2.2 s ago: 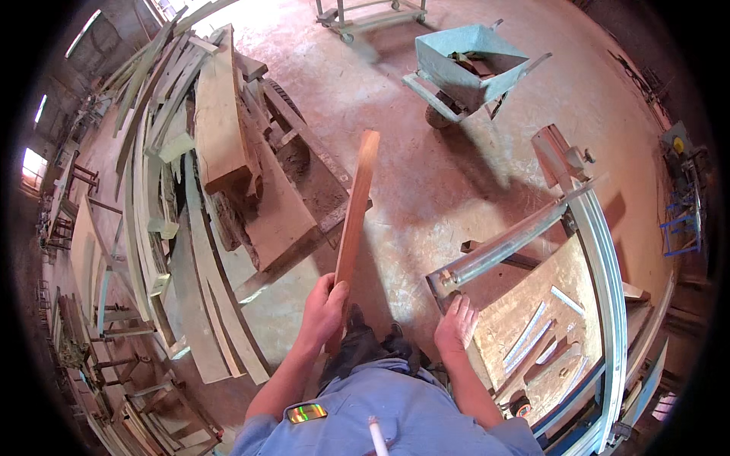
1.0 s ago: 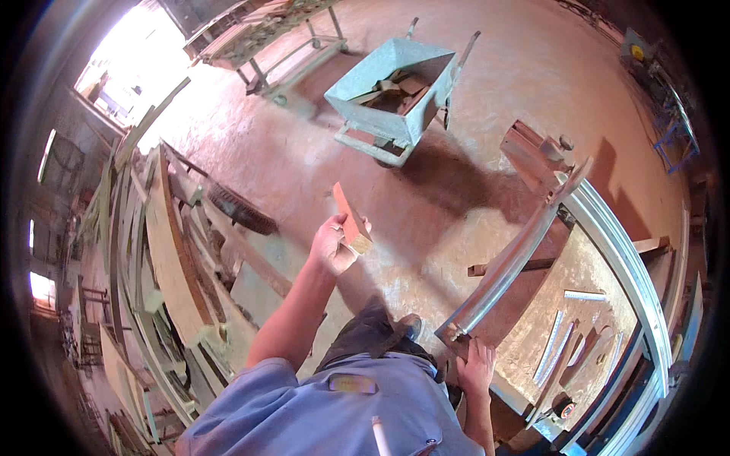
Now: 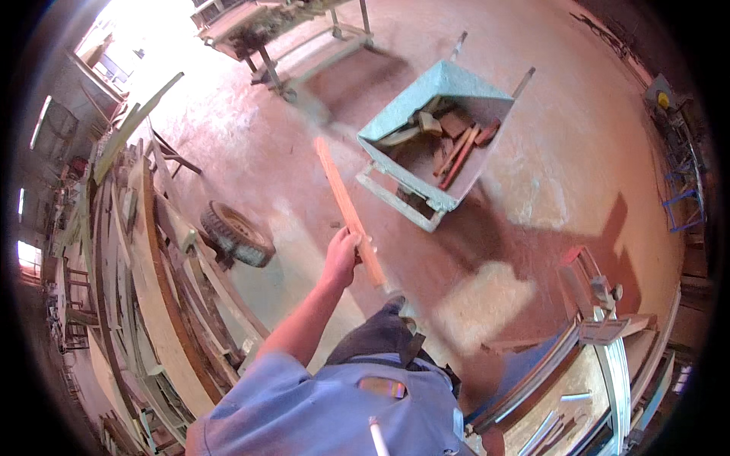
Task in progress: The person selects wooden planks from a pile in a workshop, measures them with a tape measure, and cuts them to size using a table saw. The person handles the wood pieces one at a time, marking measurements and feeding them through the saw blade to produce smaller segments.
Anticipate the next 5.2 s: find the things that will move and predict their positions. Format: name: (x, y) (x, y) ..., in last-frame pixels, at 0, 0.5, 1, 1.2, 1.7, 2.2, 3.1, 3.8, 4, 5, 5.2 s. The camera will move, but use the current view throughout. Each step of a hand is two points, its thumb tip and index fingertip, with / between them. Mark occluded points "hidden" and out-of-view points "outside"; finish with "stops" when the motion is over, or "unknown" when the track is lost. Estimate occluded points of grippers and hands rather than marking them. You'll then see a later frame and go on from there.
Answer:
short reddish wooden strip: (348, 211) (450, 231) (532, 410) (533, 417) (523, 422) (520, 424) (517, 422) (515, 425) (515, 425) (516, 427) (516, 433)
left hand: (356, 236)/(361, 229) (414, 303)/(422, 280) (485, 429)/(498, 414) (486, 435)/(498, 422) (482, 442)/(493, 429) (481, 444)/(490, 431) (481, 441)/(488, 427) (480, 443)/(490, 429) (479, 444)/(488, 431) (483, 437)/(486, 436) (489, 441)/(490, 442)
right hand: (482, 426)/(483, 423) (470, 427)/(469, 425) (528, 435)/(527, 434) (524, 436)/(525, 433) (530, 442)/(530, 434) (527, 443)/(528, 434) (526, 441)/(532, 430) (524, 442)/(529, 431) (523, 443)/(528, 432) (495, 455)/(501, 453) outside

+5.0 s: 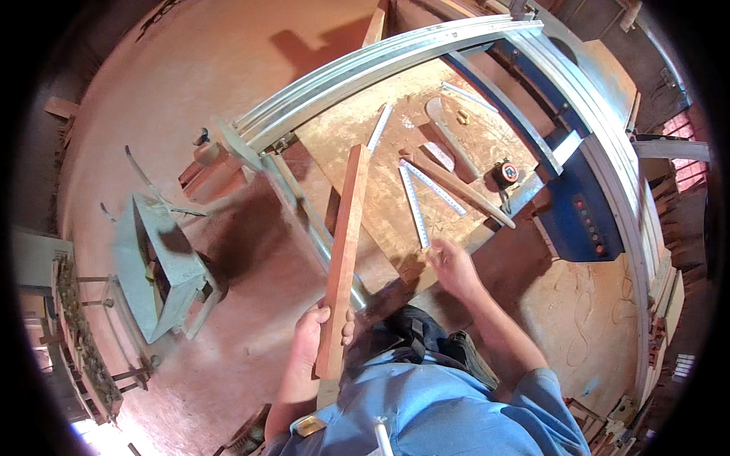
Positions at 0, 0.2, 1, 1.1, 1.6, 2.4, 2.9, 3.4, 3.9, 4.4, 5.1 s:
short reddish wooden strip: (344, 253) (356, 252) (539, 151) (559, 159) (572, 169) outside outside outside outside outside outside
left hand: (327, 311)/(343, 297) (339, 302)/(355, 293) (557, 242)/(547, 216) (570, 244)/(563, 219) (581, 239)/(569, 223) (561, 412)/(534, 429) outside outside outside outside outside
right hand: (428, 256)/(433, 244) (423, 288)/(424, 280) (540, 273)/(550, 238) (555, 271)/(566, 241) (575, 264)/(576, 241) (559, 394)/(549, 395) (559, 437)/(548, 442) outside outside outside outside

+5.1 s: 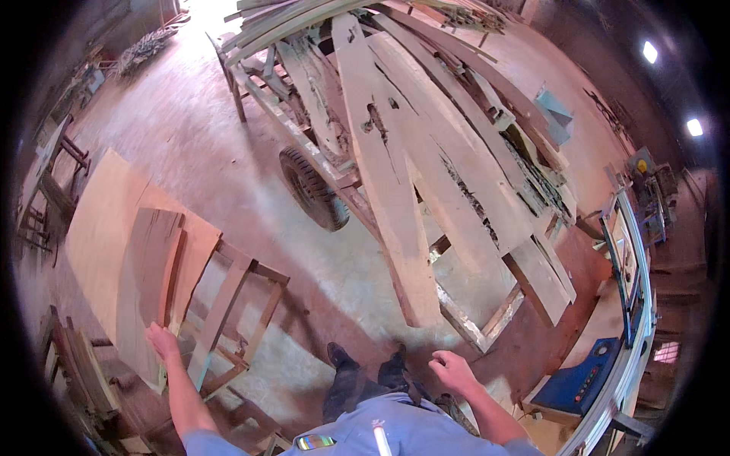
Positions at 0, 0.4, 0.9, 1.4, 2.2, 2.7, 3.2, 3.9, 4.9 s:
long narrow wooden plank: (447, 97) (447, 97) (447, 97) (447, 97) (447, 97) (454, 91) (455, 94) (452, 91) (466, 93)
left hand: (164, 329)/(155, 323) (197, 297)/(202, 311) (519, 341)/(509, 336) (594, 349)/(575, 344) (271, 280)/(275, 283) (287, 301)/(290, 305) (298, 304)/(302, 310) (300, 321)/(302, 326) (324, 304)/(323, 308)
right hand: (432, 363)/(435, 355) (435, 355)/(436, 347) (485, 332)/(485, 324) (493, 327)/(492, 320) (493, 263)/(498, 253) (503, 177)/(516, 173) (500, 173)/(506, 176) (495, 166)/(502, 175) (509, 158)/(506, 156)

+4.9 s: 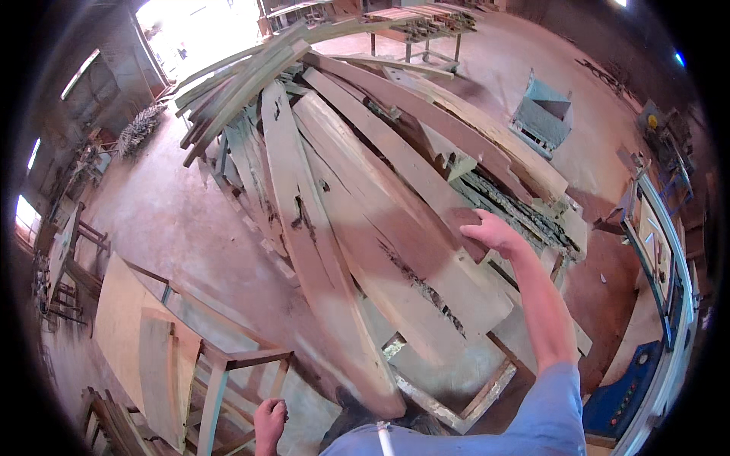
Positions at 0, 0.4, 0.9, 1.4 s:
long narrow wooden plank: (399, 150) (386, 156) (390, 156) (419, 248)
left hand: (281, 404)/(284, 405) (281, 408)/(284, 408) (274, 391)/(276, 390) (294, 401)/(296, 400)
right hand: (464, 229)/(468, 219) (445, 237)/(460, 216) (454, 238)/(453, 228) (486, 397)/(515, 360)

